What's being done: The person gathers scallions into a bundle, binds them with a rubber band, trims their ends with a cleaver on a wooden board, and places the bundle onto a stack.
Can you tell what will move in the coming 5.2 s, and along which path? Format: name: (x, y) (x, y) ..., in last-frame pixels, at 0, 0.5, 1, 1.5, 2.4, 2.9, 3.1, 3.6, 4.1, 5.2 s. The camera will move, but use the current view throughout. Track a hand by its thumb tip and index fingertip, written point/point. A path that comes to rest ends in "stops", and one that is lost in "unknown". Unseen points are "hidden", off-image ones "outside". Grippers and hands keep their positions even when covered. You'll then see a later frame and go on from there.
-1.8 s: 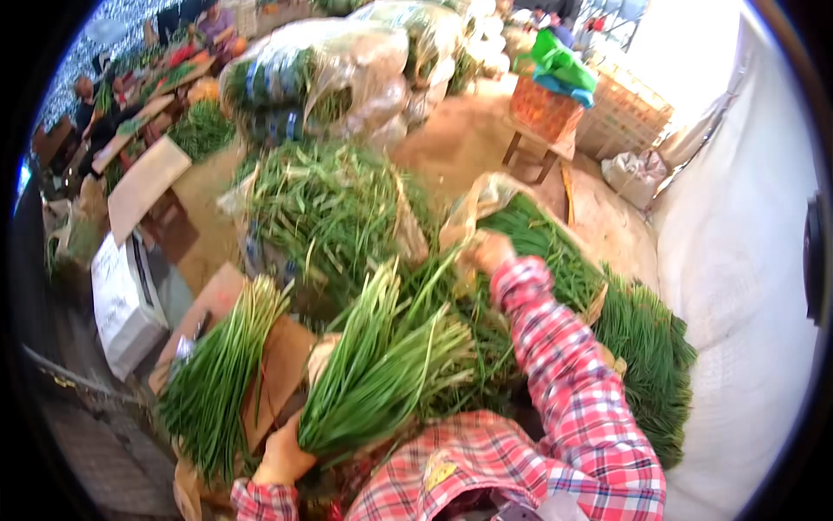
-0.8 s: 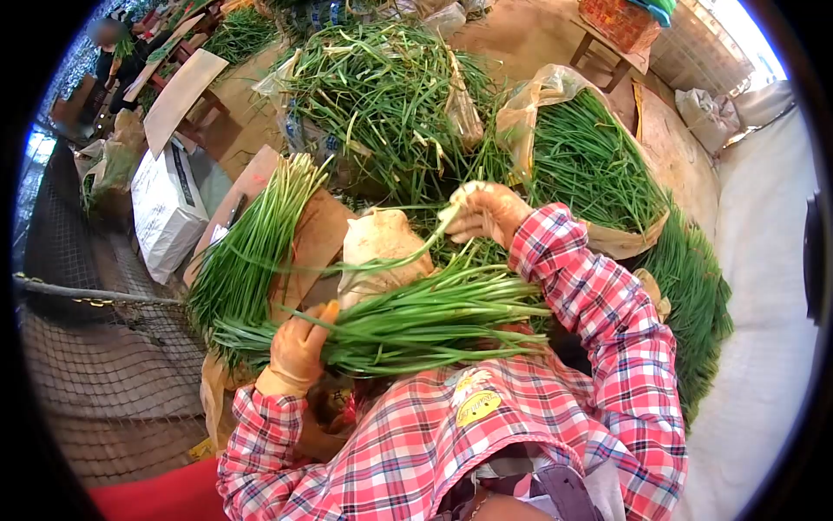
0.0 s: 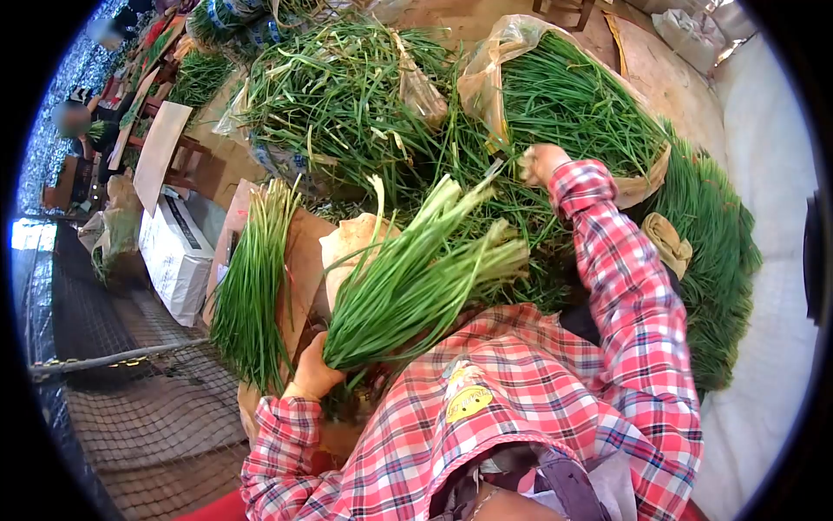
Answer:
bunch of green scallions: (404, 284) (403, 279) (377, 254) (380, 260) (375, 260) (378, 263) (374, 255) (362, 252) stops
left hand: (354, 364)/(340, 335) (344, 351)/(328, 319) (327, 335)/(311, 301) (353, 342)/(338, 311) (363, 347)/(349, 313) (356, 350)/(351, 318) (353, 350)/(352, 326) (357, 349)/(353, 329) (343, 353)/(344, 336) (350, 347)/(354, 335)
right hand: (518, 162)/(518, 155) (473, 182)/(468, 144) (434, 169)/(429, 159) (438, 180)/(430, 163) (405, 205)/(440, 192) (524, 142)/(527, 131) (520, 144)/(520, 146) (404, 242)/(431, 208) (496, 139)/(490, 144) (427, 173)/(429, 161)

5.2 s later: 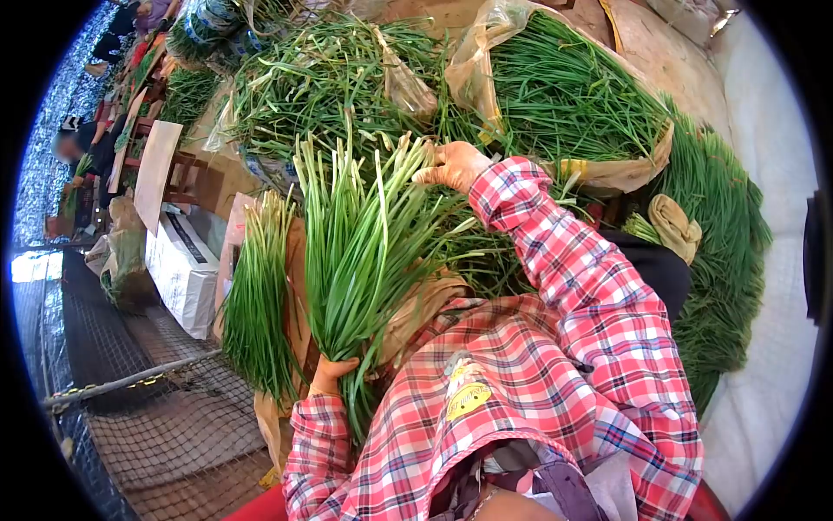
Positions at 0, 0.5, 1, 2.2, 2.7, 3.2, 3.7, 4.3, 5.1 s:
bunch of green scallions: (357, 260) (349, 259) (348, 263) (355, 259) (339, 274) (342, 273) (347, 238) (415, 181) (596, 176)
left hand: (354, 354)/(358, 342) (348, 359)/(351, 350) (353, 365)/(352, 348) (353, 359)/(354, 341) (326, 373)/(332, 342) (328, 371)/(328, 333) (323, 327)/(316, 270) (363, 224)/(379, 164) (380, 371)/(382, 348)
right hand: (412, 179)/(415, 164) (541, 128)/(543, 104) (383, 186)/(381, 187) (558, 69)/(567, 55) (436, 282)/(423, 232) (469, 194)/(474, 190) (427, 324)/(386, 308) (500, 171)/(413, 153) (684, 91)/(617, 55)

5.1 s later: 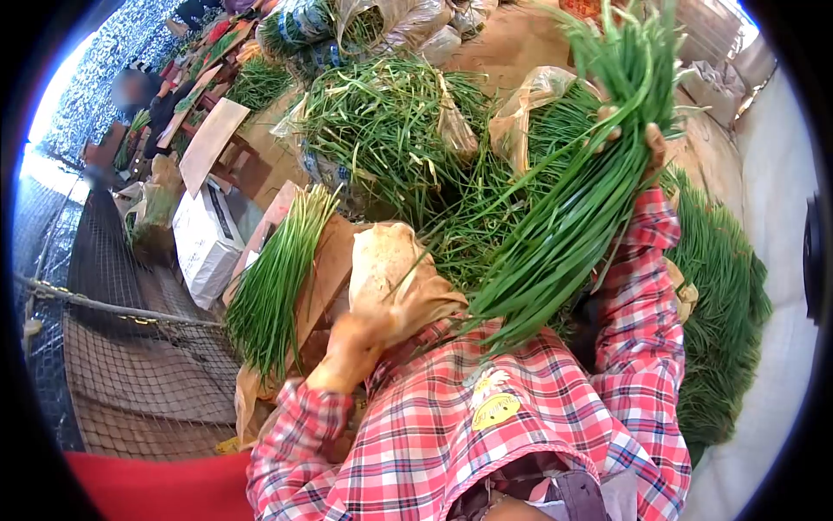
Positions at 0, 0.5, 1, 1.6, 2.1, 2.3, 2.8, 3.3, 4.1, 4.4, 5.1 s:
bunch of green scallions: (588, 189) (547, 176) (486, 174) (421, 193) (387, 241) (394, 246) (395, 259) (387, 266) (383, 270) (383, 269) (388, 277)
left hand: (383, 345)/(392, 322) (343, 394)/(344, 389) (477, 277)/(464, 228) (392, 279)/(387, 251) (362, 330)/(362, 309) (365, 334)/(363, 308) (365, 344)/(370, 323) (355, 351)/(362, 338) (359, 353)/(366, 338) (358, 351)/(364, 335) (355, 349)/(366, 328)
right hand: (655, 125)/(607, 102) (564, 155)/(519, 150) (462, 194)/(454, 186) (522, 166)/(520, 165) (472, 255)/(468, 225) (478, 253)/(481, 251) (452, 264)/(464, 262) (465, 209)/(470, 195) (437, 260)/(446, 236) (420, 256)/(420, 251) (547, 139)/(541, 139)

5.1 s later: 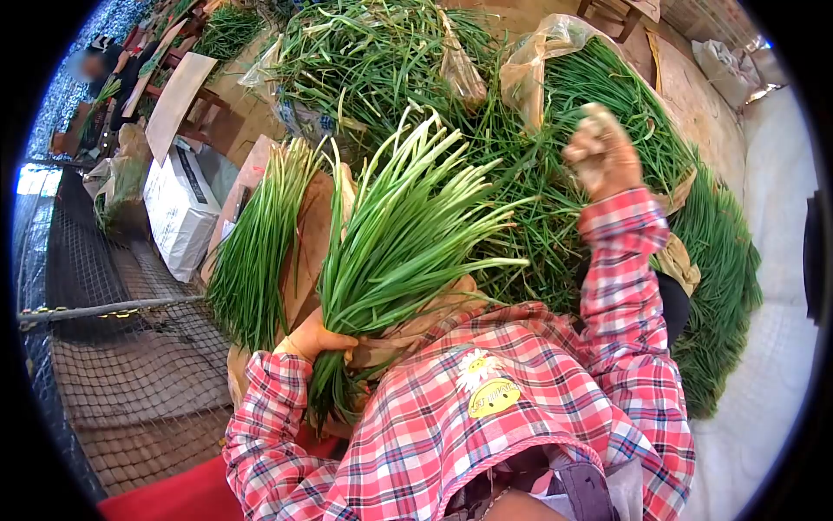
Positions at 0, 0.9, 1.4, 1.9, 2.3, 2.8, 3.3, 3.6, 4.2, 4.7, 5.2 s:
bunch of green scallions: (388, 254) (388, 253) (393, 268) (393, 298) (378, 300) (386, 306) (398, 302) (395, 302) (377, 300) (371, 289) (360, 291)
left hand: (355, 342)/(365, 315) (361, 345)/(369, 317) (300, 330)/(330, 271) (301, 345)/(344, 307) (300, 350)/(335, 309) (303, 353)/(334, 307) (309, 352)/(333, 307) (307, 346)/(333, 303) (300, 345)/(317, 286) (313, 349)/(300, 287) (327, 351)/(321, 309)
right hand: (598, 110)/(588, 107) (585, 137)/(563, 132) (578, 180)/(572, 167) (457, 185)/(416, 151) (506, 171)/(507, 156) (423, 254)/(406, 223) (492, 195)/(489, 167) (434, 246)/(428, 228) (478, 206)/(459, 178) (522, 123)/(521, 119) (416, 278)/(397, 249)

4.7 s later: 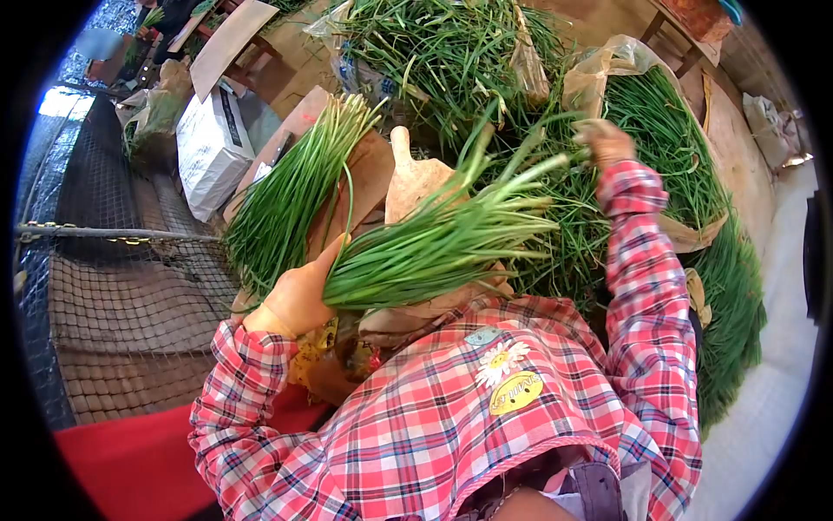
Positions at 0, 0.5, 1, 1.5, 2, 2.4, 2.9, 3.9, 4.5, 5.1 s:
bunch of green scallions: (416, 250) (405, 244) (417, 241) (410, 155) (397, 108) (315, 137) (320, 196) (323, 219) stops
left hand: (340, 302)/(341, 235) (354, 306)/(356, 262) (366, 319)/(368, 269) (395, 260)/(399, 185) (332, 238)/(324, 143) (236, 244)/(237, 195) (246, 248)/(238, 208) (317, 212)/(309, 187) (317, 214)/(305, 187) (307, 222)/(294, 199)
right hand: (585, 126)/(583, 123) (470, 246)/(458, 212) (485, 188)/(492, 184) (520, 310)/(502, 282) (524, 82)/(424, 65) (269, 131)/(273, 132) (324, 166)/(333, 171) (288, 159)/(287, 159) (244, 85)/(251, 92) (289, 154)/(290, 152)

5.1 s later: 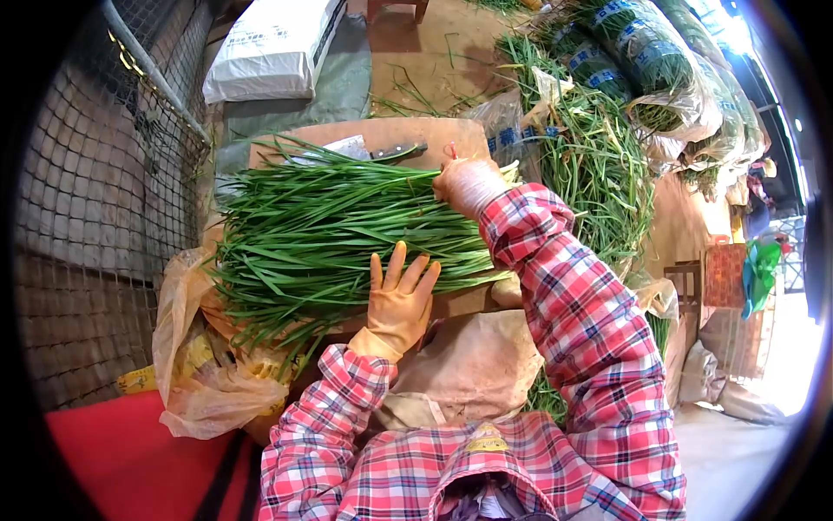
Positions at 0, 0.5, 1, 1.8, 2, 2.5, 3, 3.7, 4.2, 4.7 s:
bunch of green scallions: (364, 241) (364, 241) (364, 241) (364, 241) (364, 241) (402, 222) (409, 222) (469, 250) stops
bunch of green scallions: (358, 195) (358, 195) (358, 195) (358, 195) (358, 195) (382, 203) (395, 205) (484, 246) stops
right hand: (450, 197)/(444, 191) (602, 131)/(584, 121) (405, 216)/(424, 223) (646, 304)/(647, 287) (583, 320)/(575, 303) (447, 284)/(455, 270) (460, 280)/(451, 267) (597, 400)/(601, 392) (621, 399)/(645, 395) (629, 392)/(642, 382)

